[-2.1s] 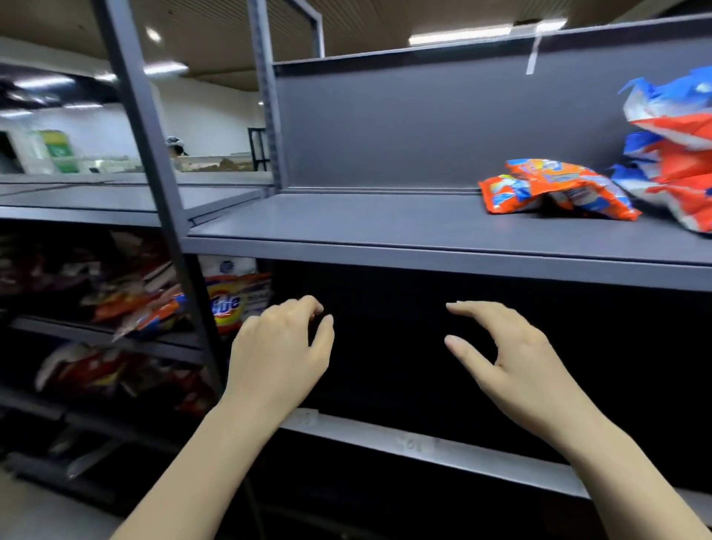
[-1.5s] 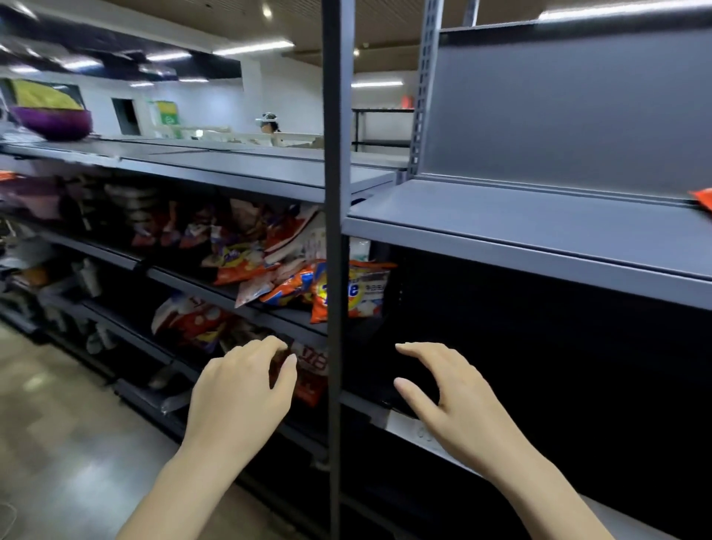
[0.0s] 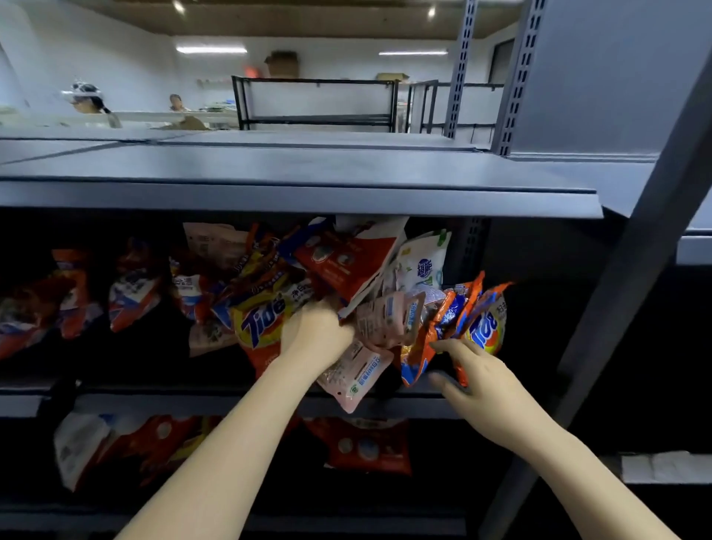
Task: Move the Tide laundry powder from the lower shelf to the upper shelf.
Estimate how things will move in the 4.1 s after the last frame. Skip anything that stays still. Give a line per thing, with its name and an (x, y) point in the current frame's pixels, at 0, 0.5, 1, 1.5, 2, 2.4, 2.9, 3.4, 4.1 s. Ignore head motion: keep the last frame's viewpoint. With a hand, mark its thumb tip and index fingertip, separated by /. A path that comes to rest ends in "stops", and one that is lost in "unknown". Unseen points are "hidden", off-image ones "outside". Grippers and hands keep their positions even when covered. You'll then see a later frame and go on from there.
white-backed Liby detergent bag: (345, 256) (342, 256) (296, 253) (254, 271) (273, 269) (279, 276) (291, 288) (280, 298) (281, 288)
red, white and blue Liby detergent bag: hidden hidden (349, 262) (349, 262) (340, 263) (339, 269) (343, 281) (346, 289) (355, 290)
left hand: (351, 313)/(337, 304) (350, 279)/(339, 247) (286, 271)/(276, 269) (244, 279)/(251, 314) (259, 276)/(259, 312) (264, 284)/(256, 308) (289, 297)/(272, 317) (288, 307)/(276, 319) (245, 306)/(255, 313)
right hand: (428, 369)/(426, 337) (440, 356)/(437, 329) (400, 317)/(400, 295) (365, 289)/(351, 269) (358, 269)/(390, 233) (365, 278)/(366, 258) (357, 264)/(399, 258) (377, 306)/(373, 301) (407, 296)/(400, 309)

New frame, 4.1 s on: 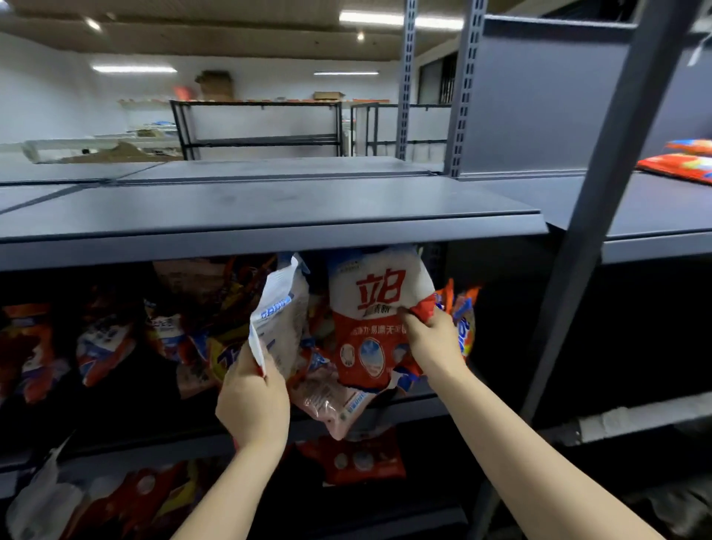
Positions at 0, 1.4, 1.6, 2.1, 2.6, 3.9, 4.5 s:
white-backed Liby detergent bag: (280, 317) outside outside outside outside outside outside
red, white and blue Liby detergent bag: (376, 315) outside outside outside outside outside outside
left hand: (261, 340)/(262, 345) outside outside outside outside outside outside
right hand: (402, 311)/(397, 323) outside outside outside outside outside outside

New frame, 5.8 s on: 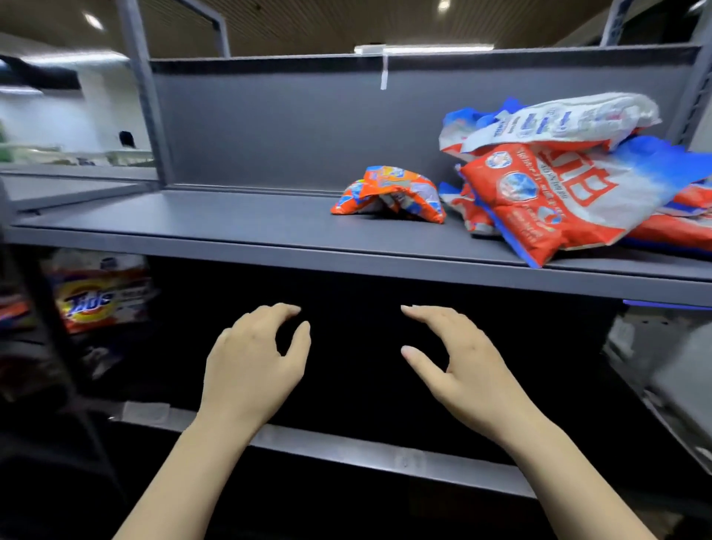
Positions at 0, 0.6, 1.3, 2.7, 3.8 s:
orange Tide powder bag: hidden hidden (61, 290) (61, 290) (35, 295)
orange Tide powder bag: (98, 301) (98, 301) (98, 301) (104, 297) (54, 316)
left hand: (308, 322)/(302, 309) outside/(8, 360) outside (35, 293)/(50, 284) (18, 297)/(30, 314)
right hand: (406, 350)/(400, 308) (95, 386)/(104, 348) outside (59, 311)/(96, 295) (19, 329)/(25, 331)

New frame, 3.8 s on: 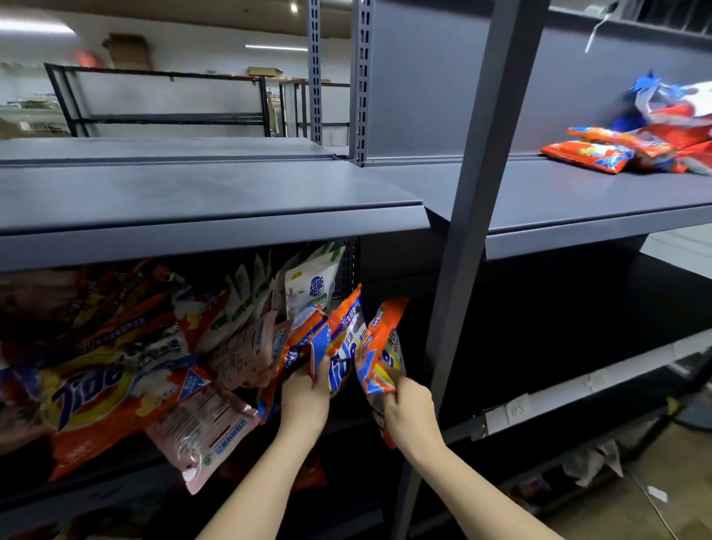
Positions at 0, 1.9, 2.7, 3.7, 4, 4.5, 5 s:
orange Tide powder bag: (337, 343) (711, 158) (584, 112) (586, 137) (606, 130) (597, 137) (597, 137)
orange Tide powder bag: (382, 359) outside outside (659, 146) (670, 146) stops
left hand: (325, 353)/(327, 373) outside (643, 78)/(619, 96) (661, 137)/(651, 138) (665, 136)/(654, 151) outside/(696, 164) (701, 262)/(658, 262)
right hand: (387, 388)/(381, 390) outside outside (666, 170)/(663, 153) (686, 165)/(681, 147) outside outside

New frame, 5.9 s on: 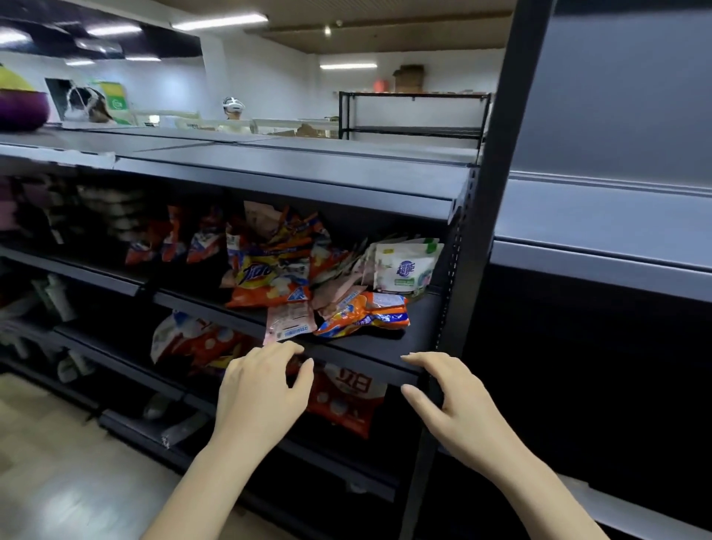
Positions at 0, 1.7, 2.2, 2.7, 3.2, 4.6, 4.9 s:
orange Tide powder bag: (269, 279) (270, 275) (275, 262) (282, 258) (313, 274) outside outside
orange Tide powder bag: (365, 313) (378, 302) (381, 306) (372, 312) (422, 342) hidden hidden
left hand: (311, 355)/(304, 343) (261, 278)/(251, 279) (263, 251)/(256, 252) (272, 240)/(276, 248) (300, 251)/(307, 265) outside outside
right hand: (401, 384)/(398, 353) (400, 298)/(395, 307) (374, 322)/(377, 324) (384, 310)/(375, 324) (441, 347)/(428, 368) unknown

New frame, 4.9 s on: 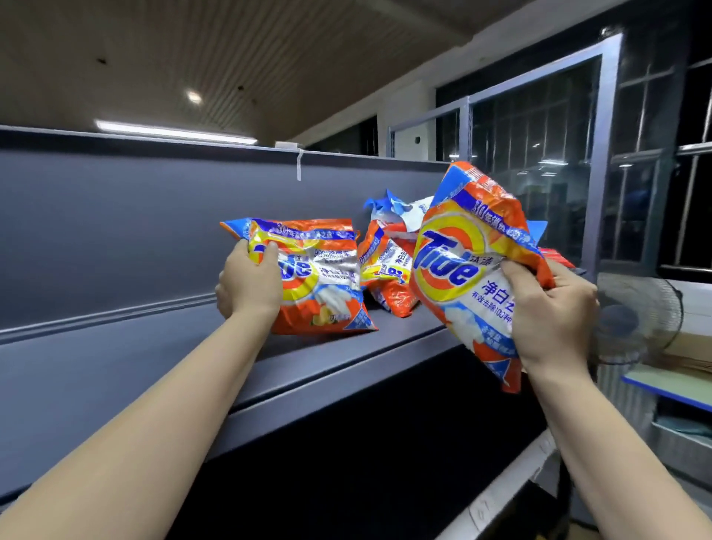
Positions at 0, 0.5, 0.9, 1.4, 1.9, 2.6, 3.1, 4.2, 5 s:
orange Tide powder bag: (306, 276) (328, 293) (332, 299) (348, 298) (348, 298) hidden hidden hidden hidden
orange Tide powder bag: (476, 267) (385, 181) (354, 250) (366, 254) (366, 254) hidden hidden hidden hidden
left hand: (267, 240)/(263, 254) (313, 280)/(260, 276) (305, 279)/(259, 281) (278, 298)/(244, 288) (192, 434)/(139, 418) unknown
right hand: (507, 256)/(506, 285) (405, 196)/(406, 199) (361, 264)/(355, 249) (366, 273)/(357, 252) (334, 392)/(303, 357) unknown

